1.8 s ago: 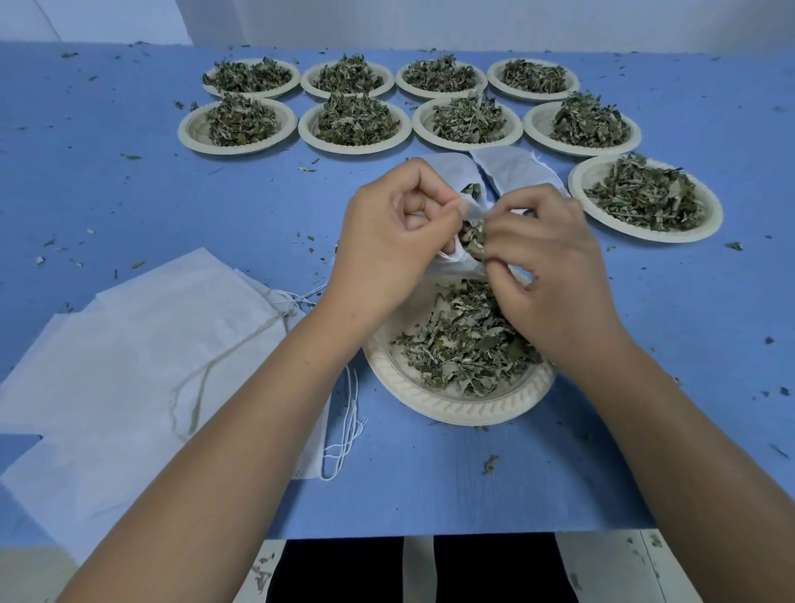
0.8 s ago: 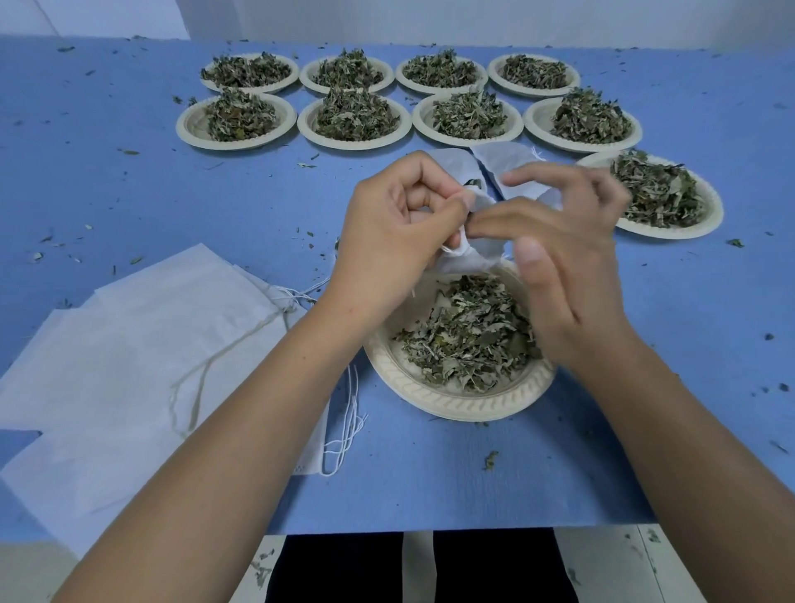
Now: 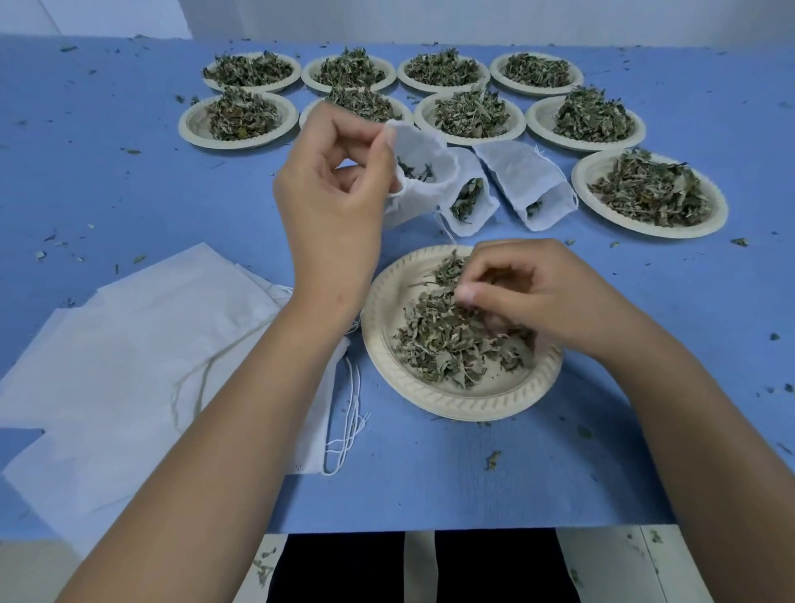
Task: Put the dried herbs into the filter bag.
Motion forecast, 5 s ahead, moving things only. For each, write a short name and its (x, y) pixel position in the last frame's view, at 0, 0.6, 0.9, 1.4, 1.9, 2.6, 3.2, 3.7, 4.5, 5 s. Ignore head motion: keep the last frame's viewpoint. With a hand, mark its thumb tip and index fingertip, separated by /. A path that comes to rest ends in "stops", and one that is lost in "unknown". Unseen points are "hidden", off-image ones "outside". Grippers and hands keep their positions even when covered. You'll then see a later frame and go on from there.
white filter bag: (419, 177) (450, 233) (459, 243) (462, 249) (465, 244) (455, 217) (450, 215) (459, 240) (456, 244) (466, 253)
dried herbs: (460, 326) (465, 306) (499, 228) (485, 236) (463, 327) (457, 318) (482, 272) (490, 233) (477, 230) (455, 338)
left hand: (379, 131)/(381, 142) (437, 205)/(435, 209) (456, 208)/(451, 216) (466, 204)/(461, 210) (460, 202)/(454, 210) (435, 173)/(430, 185) (429, 171)/(424, 182) (464, 198)/(457, 205) (455, 197)/(450, 205) (472, 219)/(461, 227)
right hand: (460, 293)/(459, 304) (458, 313)/(453, 296) (486, 240)/(506, 198) (487, 250)/(494, 220) (523, 235)/(479, 228) (464, 290)/(457, 300) (470, 287)/(463, 265) (484, 238)/(506, 217) (492, 236)/(476, 212) (486, 244)/(467, 239)

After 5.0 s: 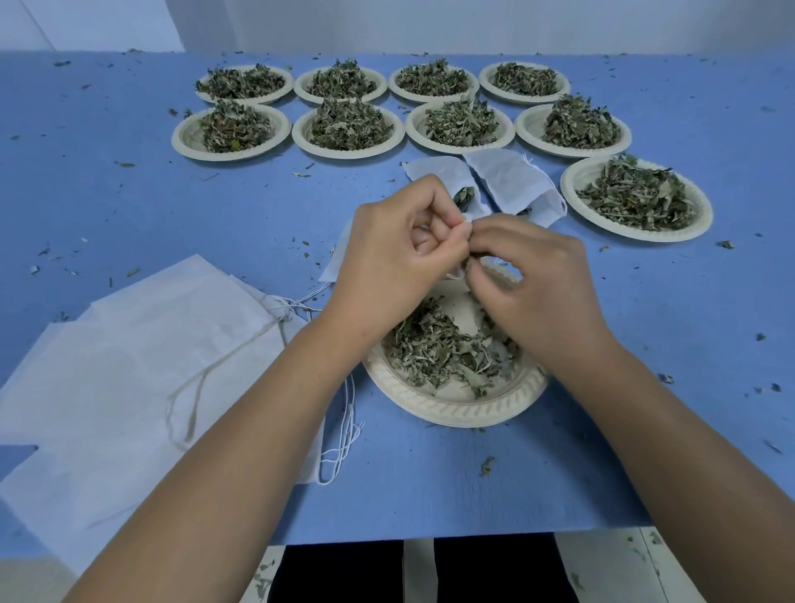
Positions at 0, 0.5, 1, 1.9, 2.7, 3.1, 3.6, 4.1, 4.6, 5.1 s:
white filter bag: (457, 261) (441, 254) (460, 237) (434, 222) (438, 243) (458, 256) (453, 222) (458, 249) (458, 253) (459, 263)
dried herbs: (450, 351) (450, 351) (450, 351) (450, 351) (487, 237) (483, 245) (478, 240) (485, 240) (478, 248) (457, 342)
left hand: (462, 227)/(451, 236) (449, 208)/(441, 217) (448, 199)/(439, 208) (408, 178)/(403, 186) (431, 196)/(429, 205) (463, 219)/(461, 226) (448, 225)/(449, 227) (456, 210)/(451, 217) (454, 217)/(449, 226) (463, 219)/(459, 226)
right hand: (477, 252)/(458, 247) (456, 272)/(438, 267) (482, 247)/(452, 237) (493, 232)/(472, 240) (476, 251)/(495, 225) (483, 249)/(470, 235) (457, 249)/(469, 218) (468, 252)/(474, 228) (466, 263)/(463, 236) (471, 248)/(463, 256)

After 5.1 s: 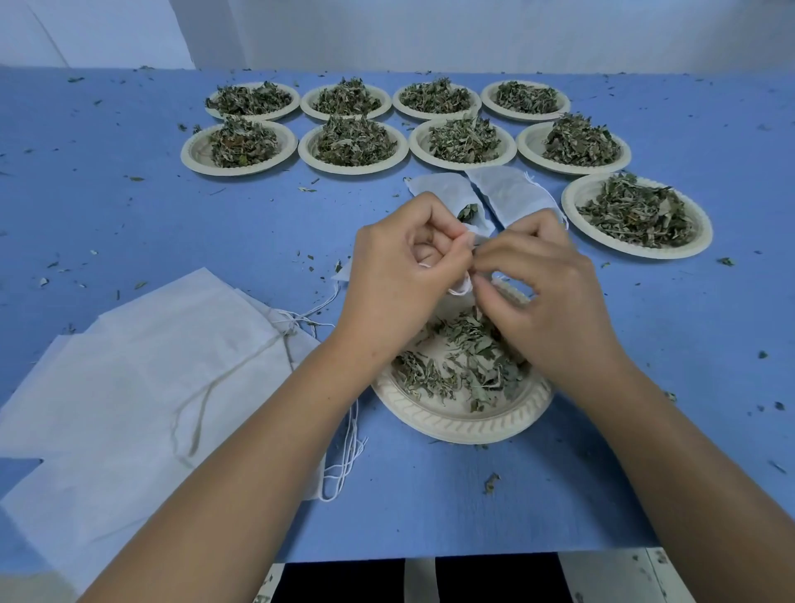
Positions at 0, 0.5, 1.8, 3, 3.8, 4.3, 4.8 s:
white filter bag: (463, 280) (472, 258) (450, 243) (462, 275) (456, 255) (464, 276) (458, 244)
dried herbs: (462, 361) (462, 361) (475, 324) (487, 258) (469, 271) (427, 373) (427, 373)
left hand: (467, 237)/(463, 245) (460, 224)/(453, 233) (433, 204)/(430, 215) (467, 232)/(465, 242) (453, 220)/(451, 231) (467, 236)/(462, 246) (435, 218)/(435, 225)
right hand: (475, 265)/(467, 273) (549, 223)/(480, 253) (456, 333)/(441, 321) (476, 268)/(476, 237) (476, 268)/(455, 269) (496, 291)/(460, 286) (525, 313)/(502, 342)

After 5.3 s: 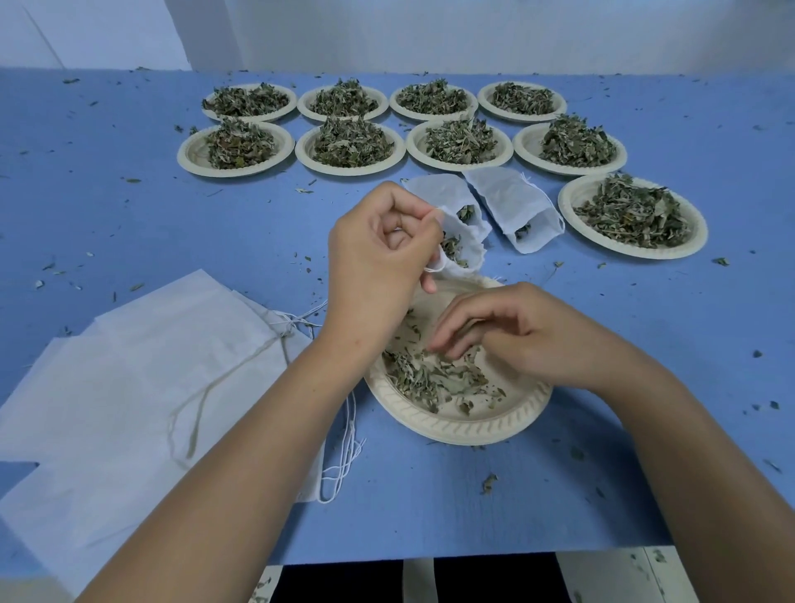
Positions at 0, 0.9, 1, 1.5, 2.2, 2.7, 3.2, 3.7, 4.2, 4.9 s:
white filter bag: (455, 247) (460, 249) (462, 250) (460, 249) (463, 279) (457, 280) (463, 280) (463, 262) (451, 245) (455, 244)
dried herbs: (435, 373) (436, 388) (443, 389) (447, 360) (491, 267) (489, 274) (477, 273) (470, 394) stops
left hand: (433, 218)/(433, 225) (441, 221)/(441, 228) (443, 223)/(443, 229) (440, 222)/(441, 229) (467, 238)/(460, 250) (465, 240)/(459, 250) (467, 243)/(467, 251) (463, 226)/(458, 240) (429, 215)/(425, 225) (435, 217)/(433, 227)
right hand: (485, 334)/(434, 341) (470, 391)/(414, 362) (461, 412)/(403, 393) (434, 369)/(422, 362) (468, 275)/(483, 253) (462, 279)/(465, 266) (480, 255)/(485, 262) (501, 255)/(464, 277) (494, 267)/(497, 335) (459, 285)/(441, 327)

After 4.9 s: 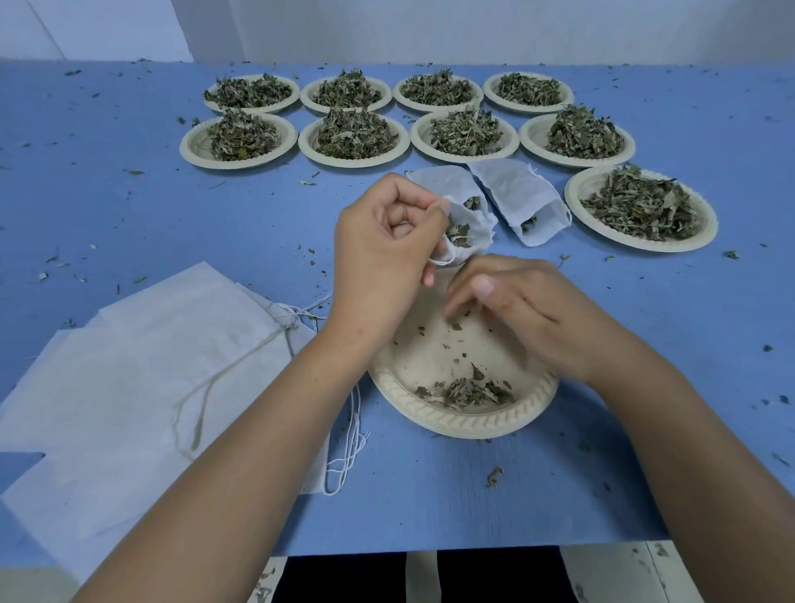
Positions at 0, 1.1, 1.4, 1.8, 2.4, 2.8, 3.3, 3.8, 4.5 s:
white filter bag: (461, 235) (463, 237) (463, 237) (469, 244) (463, 260) (463, 256) (483, 263) (323, 133) (408, 190)
paper plate of dried herbs: (641, 209) (641, 209) (641, 209) (641, 209) (641, 209) (641, 209) (641, 209) (641, 209) (665, 205)
dried herbs: (467, 392) (429, 377) (443, 377) (511, 234) (474, 251) hidden hidden hidden hidden
left hand: (441, 208)/(439, 217) (443, 206)/(441, 220) (443, 208)/(441, 219) (452, 220)/(454, 230) (468, 219)/(464, 233) (460, 221)/(457, 232) (481, 237)/(478, 246) (382, 181)/(380, 194) (418, 200)/(401, 199)
right hand: (465, 277)/(447, 319) (423, 396)/(408, 387) (426, 388)/(421, 394) (493, 245)/(509, 228) (475, 251)/(477, 245) (471, 264)/(455, 263) (469, 285)/(449, 286) (483, 261)/(456, 240) (610, 224)/(598, 199)

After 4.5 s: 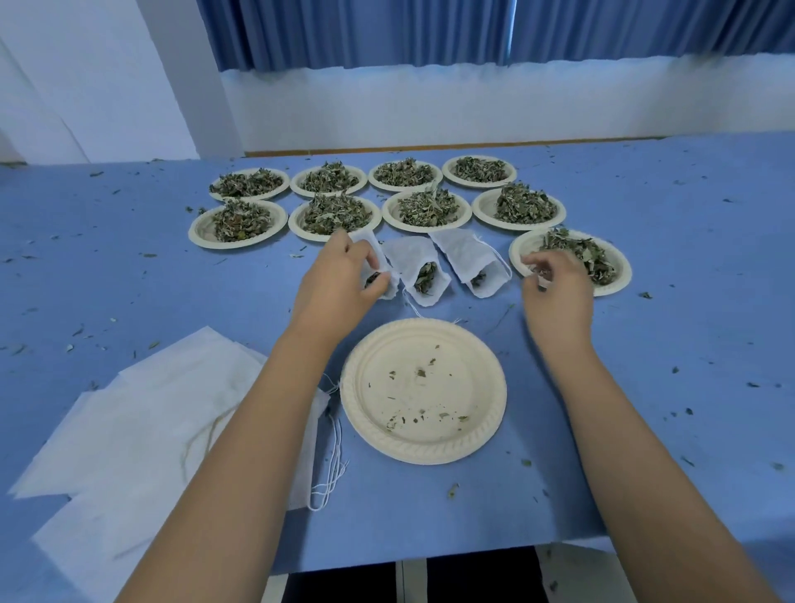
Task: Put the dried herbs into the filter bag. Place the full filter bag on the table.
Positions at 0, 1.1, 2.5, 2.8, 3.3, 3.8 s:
white filter bag: (374, 261) (354, 258) stops
white filter bag: hidden hidden (329, 330) (398, 269) (406, 259) (408, 266)
paper plate of dried herbs: (574, 261) (467, 312) (424, 391) stops
left hand: (383, 268)/(371, 268) (383, 285)/(385, 317) (363, 274)/(359, 271) (388, 260)/(379, 252) (362, 268)/(381, 260) (322, 242)/(339, 243)
right hand: (537, 277)/(526, 259) (442, 354)/(422, 345) (341, 306)/(350, 281) (407, 274)/(402, 265) (437, 257)/(429, 249) (427, 284)/(424, 264)

